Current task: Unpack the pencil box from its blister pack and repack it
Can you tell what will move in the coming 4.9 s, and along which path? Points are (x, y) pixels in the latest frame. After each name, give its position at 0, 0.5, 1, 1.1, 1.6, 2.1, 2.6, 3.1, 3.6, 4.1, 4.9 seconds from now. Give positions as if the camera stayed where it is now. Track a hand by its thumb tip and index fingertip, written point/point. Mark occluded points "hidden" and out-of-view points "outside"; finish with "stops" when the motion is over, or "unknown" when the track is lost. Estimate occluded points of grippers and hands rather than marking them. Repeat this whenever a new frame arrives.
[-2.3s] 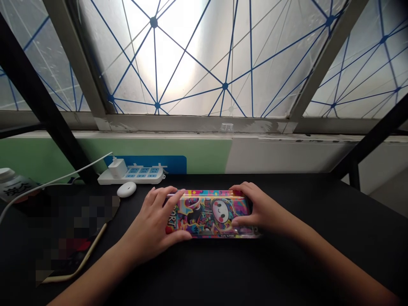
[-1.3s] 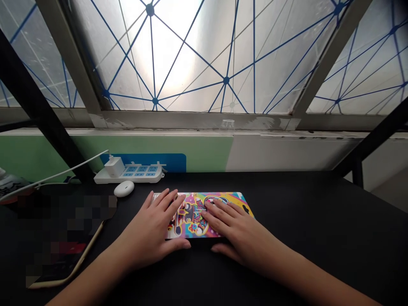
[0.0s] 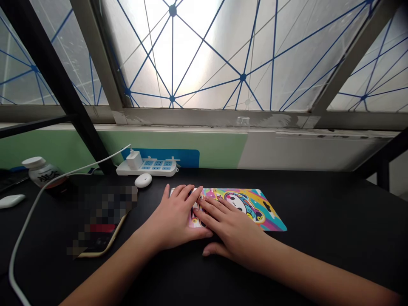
colorful printed backing card: (228, 209) (243, 209) (278, 212) (278, 213) (293, 218) (283, 291) (223, 240) (221, 242) (220, 247) stops
clear plastic blister tray: hidden (210, 211) (218, 211) (217, 211) (207, 206) (204, 196) (218, 199) (216, 199) (209, 198) stops
green cartoon pencil box: hidden hidden (214, 210) (215, 210) (207, 205) (201, 196) (214, 198) (212, 197) (208, 196) (209, 194) (217, 240)
left hand: (211, 232)/(203, 190) (213, 233)/(202, 191) (214, 235)/(206, 193) (219, 232)/(213, 194) (207, 215)/(205, 192) (200, 198)/(200, 187) (210, 199)/(212, 189) (205, 199)/(208, 191) (207, 231)/(205, 188) (208, 216)/(202, 182) (178, 255)/(186, 235)
right hand: (202, 256)/(195, 211) (227, 252)/(209, 213) (260, 237)/(246, 209) (246, 235)/(233, 206) (264, 217)/(239, 204) (237, 303)/(212, 276) (178, 258)/(174, 249) (190, 257)/(189, 251) (227, 204)/(226, 188) (225, 203)/(227, 184) (270, 260)/(258, 250)

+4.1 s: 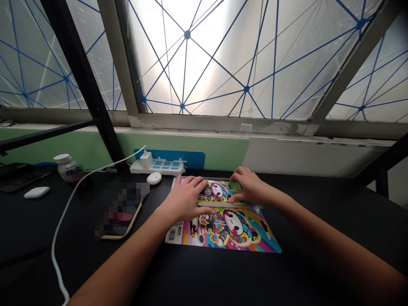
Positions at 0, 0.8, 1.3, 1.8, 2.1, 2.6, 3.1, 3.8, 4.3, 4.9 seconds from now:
green cartoon pencil box: (214, 192) (221, 229) (224, 229) (227, 229) (233, 228) (220, 230) (223, 229) (226, 238) (226, 236) (230, 196)
left hand: (213, 210)/(208, 181) (188, 240)/(195, 224) (190, 248)/(187, 204) (194, 243)/(185, 209) (197, 235)/(194, 225) (191, 228)/(184, 220) (187, 245)/(186, 213) (175, 248)/(179, 217) (174, 230)/(178, 211) (206, 208)/(193, 180)
right hand: (228, 200)/(231, 184) (267, 247)/(256, 239) (267, 245)/(255, 227) (271, 234)/(262, 223) (271, 235)/(263, 219) (233, 229)/(233, 215) (214, 221)/(220, 216) outside/(250, 284) (275, 246)/(264, 225) (267, 213)/(264, 187)

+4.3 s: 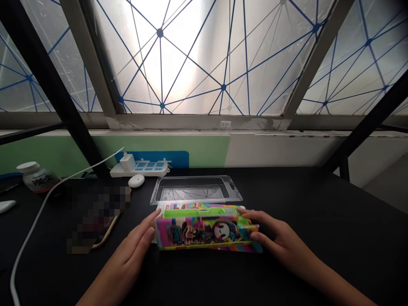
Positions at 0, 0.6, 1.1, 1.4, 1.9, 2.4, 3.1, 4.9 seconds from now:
colorful printed backing card: (204, 223) (204, 223) (204, 223) (204, 225) (212, 232) (216, 237) (260, 207) (264, 210)
clear plastic blister tray: (196, 190) (196, 190) (196, 190) (198, 191) (186, 189) (177, 191) hidden (213, 207)
green cartoon pencil box: (205, 230) (207, 191) (197, 191) (195, 190) (183, 189) (175, 192) hidden (212, 207)
left hand: (152, 230)/(158, 211) (183, 205)/(171, 179) (179, 197)/(172, 185) (198, 188)/(192, 179) (194, 185)/(188, 175) (191, 192)/(187, 179) unknown
right hand: (250, 234)/(241, 216) (241, 204)/(239, 180) (220, 200)/(216, 187) (213, 246)/(203, 224) (218, 252)/(209, 225) (216, 222)/(224, 220) (230, 195)/(232, 193) (235, 193)/(233, 188)

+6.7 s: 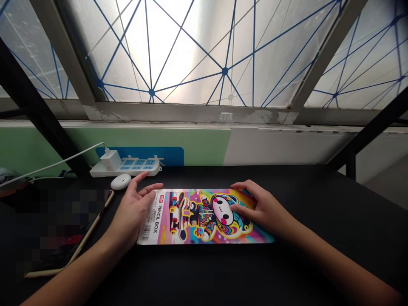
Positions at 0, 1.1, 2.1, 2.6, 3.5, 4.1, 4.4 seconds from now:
colorful printed backing card: (204, 215) (204, 229) (200, 182) (199, 204) (207, 211) (240, 209) (252, 209)
clear plastic blister tray: hidden (203, 211) (202, 201) hidden hidden (199, 210) (203, 209)
green cartoon pencil box: hidden (202, 208) (201, 199) hidden hidden (181, 208) (193, 208)
left hand: (159, 191)/(148, 173) (176, 219)/(172, 187) (168, 204)/(163, 177) (169, 219)/(178, 213) (180, 234)/(177, 187) (181, 234)/(176, 190) (186, 237)/(186, 194)
right hand: (232, 204)/(231, 190) (241, 235)/(219, 202) (243, 211)/(246, 187) (230, 231)/(216, 208) (175, 256)/(173, 205) (228, 248)/(212, 204) (223, 239)/(216, 203)

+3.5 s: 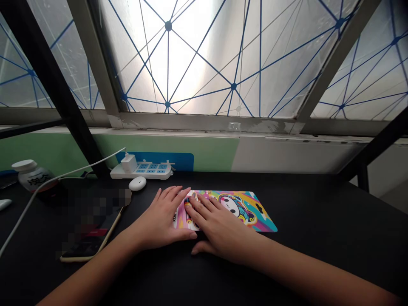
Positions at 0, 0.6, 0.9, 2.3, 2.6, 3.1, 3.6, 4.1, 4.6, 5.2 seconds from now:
colorful printed backing card: (222, 211) (250, 211) (262, 212) (244, 301) (217, 262) (213, 262) stops
clear plastic blister tray: hidden (210, 212) (214, 211) (205, 200) (208, 203) (207, 200) (206, 204) (203, 201) stops
green cartoon pencil box: hidden (194, 210) (205, 210) (201, 200) (204, 202) (203, 200) (205, 201) (210, 235) (211, 255) (213, 250)
left hand: (194, 233)/(190, 190) (195, 233)/(189, 193) (200, 235)/(198, 197) (190, 208)/(192, 196) (192, 213)/(194, 197) (190, 207)/(190, 192) (183, 201)/(182, 180) (170, 246)/(179, 233) (174, 277)/(165, 233) (170, 273)/(159, 220)
right hand: (190, 253)/(186, 207) (239, 249)/(222, 208) (233, 241)/(226, 207) outside/(171, 284) (169, 271)/(165, 255) (216, 209)/(214, 191) (216, 212)/(216, 190) (250, 245)/(236, 233) (255, 286)/(241, 243) (252, 252)/(241, 235)

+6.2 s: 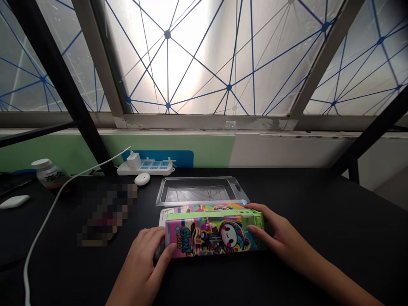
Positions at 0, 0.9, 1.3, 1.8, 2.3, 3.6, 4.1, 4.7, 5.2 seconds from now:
colorful printed backing card: (207, 219) (207, 219) (207, 219) (207, 219) (207, 219) (212, 221) (232, 240) (261, 207) (272, 208)
clear plastic blister tray: (202, 190) (202, 190) (202, 190) (202, 190) (202, 190) (202, 188) (194, 188) (187, 199) (190, 199)
green cartoon pencil box: (214, 233) (210, 225) (209, 231) (209, 226) (210, 218) (200, 188) (191, 188) (186, 200) (189, 200)
left hand: (170, 243)/(173, 235) (171, 243)/(164, 207) (166, 237)/(170, 218) (159, 236)/(163, 212) (170, 226)/(159, 197) (203, 189)/(195, 176) (194, 189)/(188, 177) (189, 199)/(192, 185) (191, 201)/(192, 186)
right hand: (250, 225)/(245, 207) (202, 208)/(203, 209) (233, 305)/(232, 266) (257, 234)/(246, 211) (250, 234)/(246, 202) (218, 260)/(201, 214) (217, 224)/(223, 221) (245, 191)/(254, 200) (242, 194)/(248, 197)

